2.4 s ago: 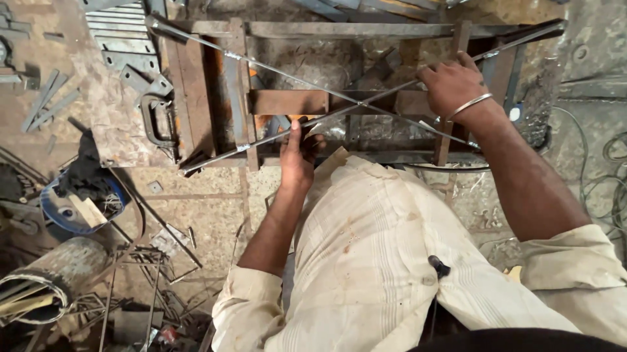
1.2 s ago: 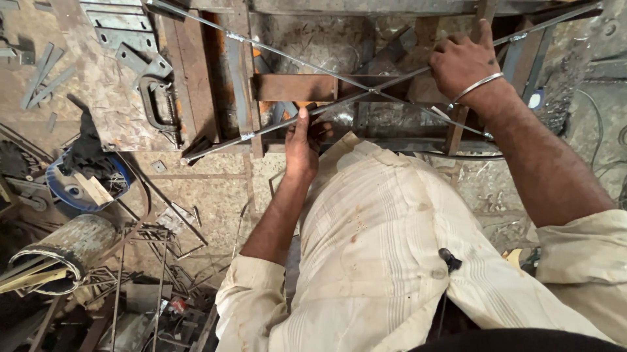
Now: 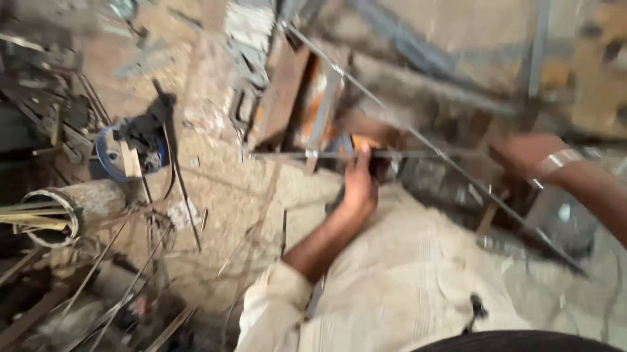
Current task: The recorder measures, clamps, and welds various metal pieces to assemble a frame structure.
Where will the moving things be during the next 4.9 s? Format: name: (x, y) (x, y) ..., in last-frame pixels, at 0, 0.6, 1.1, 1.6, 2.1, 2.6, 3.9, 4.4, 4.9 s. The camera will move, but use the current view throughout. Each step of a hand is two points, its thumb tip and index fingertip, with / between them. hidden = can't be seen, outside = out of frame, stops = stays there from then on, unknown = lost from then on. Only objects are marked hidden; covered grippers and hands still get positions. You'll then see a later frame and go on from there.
X-shaped steel frame with legs: (441, 154) (463, 78) (421, 79) (409, 96) (403, 99) (435, 84) (473, 112) (470, 109) (429, 98)
left hand: (364, 144)/(373, 144) (354, 91)/(379, 74) (348, 65)/(370, 47) (345, 80)/(357, 80) (343, 208)/(347, 160) (264, 96)/(242, 86) (283, 115)/(275, 118) (287, 112)/(273, 113) (263, 121)/(219, 111)
right hand: (497, 157)/(504, 152) (567, 95)/(585, 88) (481, 132)/(491, 120) (455, 141)/(464, 125) (450, 135)/(460, 127) (471, 135)/(486, 127) unknown

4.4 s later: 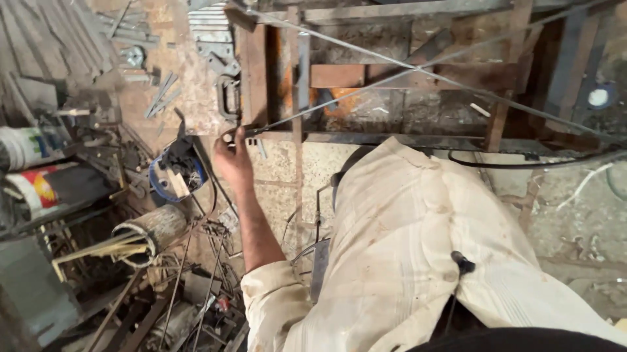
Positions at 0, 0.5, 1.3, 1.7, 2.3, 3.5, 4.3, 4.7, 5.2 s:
X-shaped steel frame with legs: (416, 67) (371, 70) (371, 70) (371, 70) (371, 70) (403, 109) (397, 113) (390, 116) (388, 118)
black welding torch: hidden hidden (564, 117) outside (486, 171) (346, 127) (342, 128) stops
left hand: (241, 129)/(233, 133) (222, 145)/(185, 147) (277, 235)/(259, 226) (279, 218)/(266, 211) (309, 179)/(301, 168) (265, 184)/(259, 161) (265, 187)/(263, 170) stops

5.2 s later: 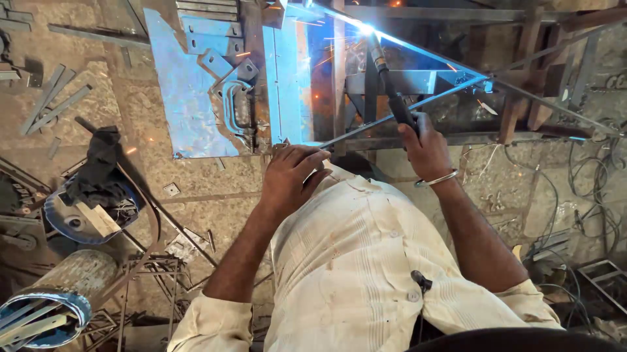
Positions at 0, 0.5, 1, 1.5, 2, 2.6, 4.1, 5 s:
black welding torch: (394, 100) (400, 101) (405, 100) (402, 102) (403, 100) (406, 99) stops
right hand: (399, 124)/(408, 120) (404, 125)/(411, 121) (411, 126)/(416, 123) (407, 125)/(413, 123) (408, 125)/(415, 123) (410, 123)/(417, 122) (412, 127)/(417, 127) (413, 129)/(416, 128)

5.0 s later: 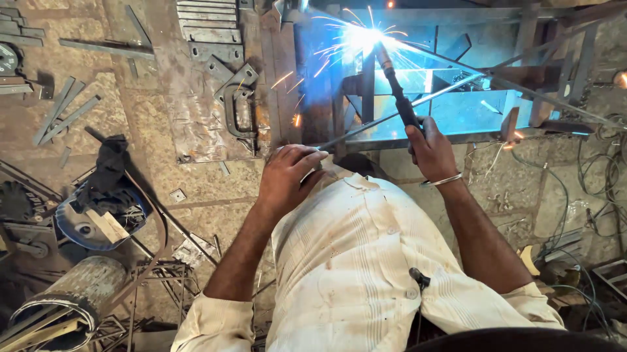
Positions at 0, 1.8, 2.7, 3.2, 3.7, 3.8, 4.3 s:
X-shaped steel frame with legs: (487, 72) (585, 7) stops
black welding torch: (402, 102) outside (487, 20) (481, 18) (482, 20) (478, 21) (469, 26)
left hand: (324, 173)/(324, 154) (370, 234)/(354, 234) (375, 200)/(361, 201) (377, 198)/(365, 199) (378, 202)/(365, 204) stops
right hand: (407, 126)/(411, 125) outside (502, 15)/(528, 16) (503, 11)/(532, 9) (498, 13)/(533, 5) (496, 15)/(529, 4) (482, 23)/(512, 18)

